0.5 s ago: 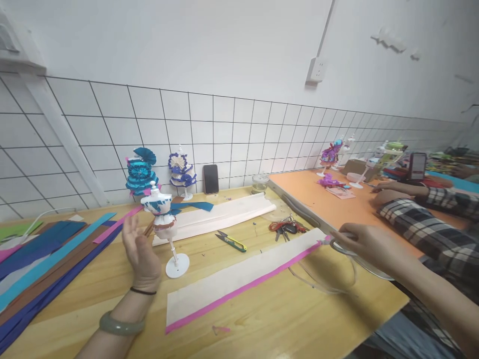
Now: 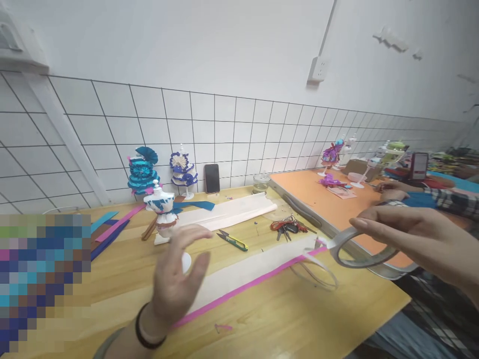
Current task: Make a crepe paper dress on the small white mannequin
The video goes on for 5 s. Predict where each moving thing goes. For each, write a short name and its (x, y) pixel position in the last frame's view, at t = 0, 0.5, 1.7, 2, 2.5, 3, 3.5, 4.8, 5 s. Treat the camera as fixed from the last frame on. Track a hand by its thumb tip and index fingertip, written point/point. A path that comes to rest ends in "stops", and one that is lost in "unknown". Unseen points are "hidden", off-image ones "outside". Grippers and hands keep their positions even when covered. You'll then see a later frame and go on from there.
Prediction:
roll of white double-sided tape: hidden hidden (289, 310) (299, 312) (299, 313) (283, 298) (270, 298) stops
yellow and black thread snips: (233, 240) (233, 240) (233, 240) (233, 240) (233, 240) (233, 240) (233, 240) (253, 269) (255, 249)
left hand: (205, 254)/(208, 234) (261, 325)/(268, 265) (257, 313)/(252, 321) (255, 303)/(251, 314) (255, 306)/(250, 316) (255, 306)/(251, 315) (258, 316)/(256, 325) (236, 291)/(237, 299) (241, 294)/(239, 301)

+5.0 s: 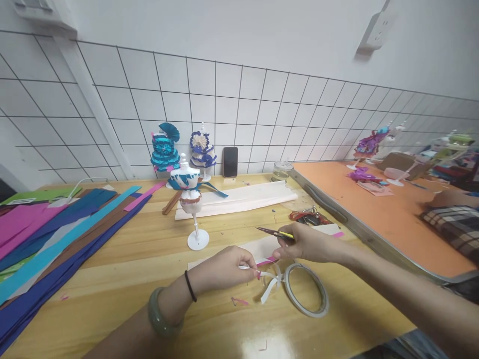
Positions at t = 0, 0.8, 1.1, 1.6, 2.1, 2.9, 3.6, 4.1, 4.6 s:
yellow and black thread snips: (278, 234) (285, 268) (288, 269) (291, 269) (296, 263) (289, 298) (302, 305) (301, 309) (301, 314)
long white strip of tape backing: hidden hidden hidden hidden hidden hidden (257, 305) (196, 306) (183, 317)
left hand: (262, 275)/(258, 281) (271, 277)/(268, 283) (270, 273)/(268, 278) (267, 266)/(267, 265) (257, 270)/(263, 257) (260, 277)/(260, 282) (257, 334)/(257, 320) (141, 307)/(142, 297) unknown
right hand: (274, 261)/(285, 256) (270, 281)/(286, 296) (269, 281)/(270, 295) (273, 279)/(276, 297) (287, 266)/(300, 290) (275, 309)/(301, 335) (284, 325)/(287, 326) (283, 324)/(287, 328) (285, 331)/(288, 336)

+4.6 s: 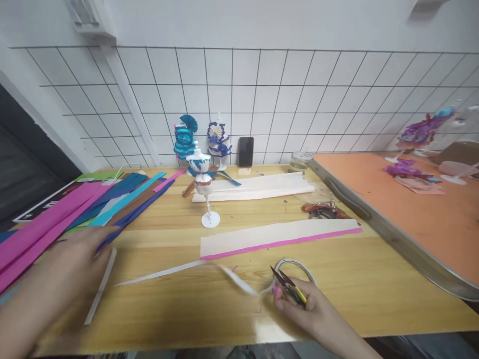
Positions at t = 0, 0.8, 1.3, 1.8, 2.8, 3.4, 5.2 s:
yellow and black thread snips: (290, 286) (294, 280) (297, 274) (294, 276) (330, 274) (287, 277) (316, 268)
long white strip of tape backing: (187, 266) (187, 266) (187, 266) (187, 266) (201, 265) (202, 264) (115, 280)
right hand: (274, 298)/(278, 304) (280, 288)/(277, 294) (281, 284)/(280, 289) (277, 286)/(278, 291) (334, 282)/(320, 273) (290, 273)/(306, 276) (318, 274)/(305, 263)

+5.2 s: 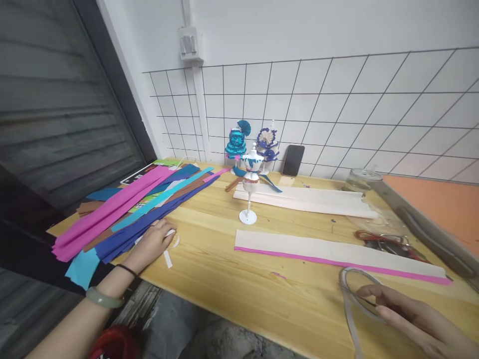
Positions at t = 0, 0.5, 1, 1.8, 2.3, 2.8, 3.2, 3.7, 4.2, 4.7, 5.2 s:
roll of white double-sided tape: (363, 291) (363, 291) (363, 291) (363, 291) (363, 291) (367, 290) (380, 304) (374, 308) (371, 303) (368, 291) (368, 284)
yellow and black thread snips: (367, 301) (409, 301) (422, 302) outside (392, 309) (393, 289) (390, 273) (381, 263) (377, 265) (381, 275) (376, 277)
right hand: (370, 307)/(352, 292) (408, 302)/(388, 295) (412, 306)/(402, 297) outside (383, 309)/(380, 321) (383, 295)/(379, 305) (385, 282)/(390, 299) (372, 274)/(392, 294) (362, 274)/(376, 290) (363, 276)/(371, 296) (355, 275)/(358, 293)

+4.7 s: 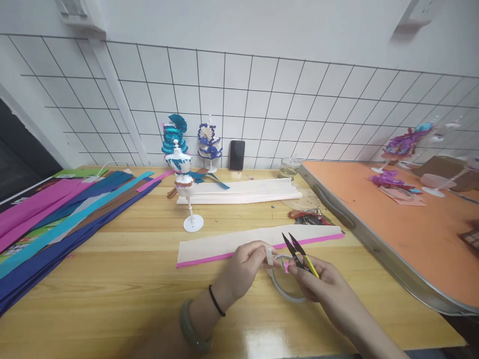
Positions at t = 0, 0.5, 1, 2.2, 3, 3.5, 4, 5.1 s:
yellow and black thread snips: (300, 255) (297, 259) (297, 267) (306, 251) (299, 256) (294, 246) (286, 234) (303, 256)
left hand: (267, 247)/(278, 256) (269, 245)/(281, 253) (264, 240)/(276, 252) (274, 264)/(282, 257) (280, 262)/(277, 261) (283, 269)/(278, 269) (281, 268)/(276, 264) (280, 267)/(275, 257)
right hand: (287, 262)/(296, 277) (281, 264)/(287, 278) (279, 272)/(282, 283) (289, 257)/(296, 270) (285, 262)/(285, 261) (283, 255)/(284, 262) (285, 234)/(290, 252) (302, 257)/(302, 274)

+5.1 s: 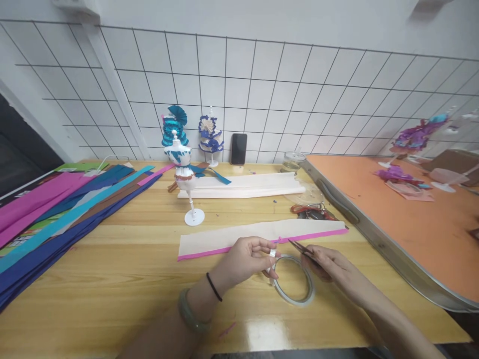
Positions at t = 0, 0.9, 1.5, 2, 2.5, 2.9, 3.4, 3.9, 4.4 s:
yellow and black thread snips: (305, 251) (284, 227) (286, 246) (288, 231) (285, 224) (284, 222) (283, 225) (288, 248) (276, 249)
left hand: (282, 261)/(277, 252) (276, 253)/(271, 248) (272, 248)/(268, 243) (276, 255)/(273, 246) (279, 255)/(273, 255) (276, 255)/(270, 247) (274, 253)/(274, 242) (274, 250)/(272, 240) (279, 256)/(274, 246)
right hand: (305, 251)/(304, 268) (275, 233)/(269, 233) (288, 242)/(287, 256) (281, 237)/(280, 243) (275, 232)/(287, 242) (275, 229)/(288, 239) (285, 221)/(281, 238) (291, 246)/(299, 262) (279, 247)/(280, 264)

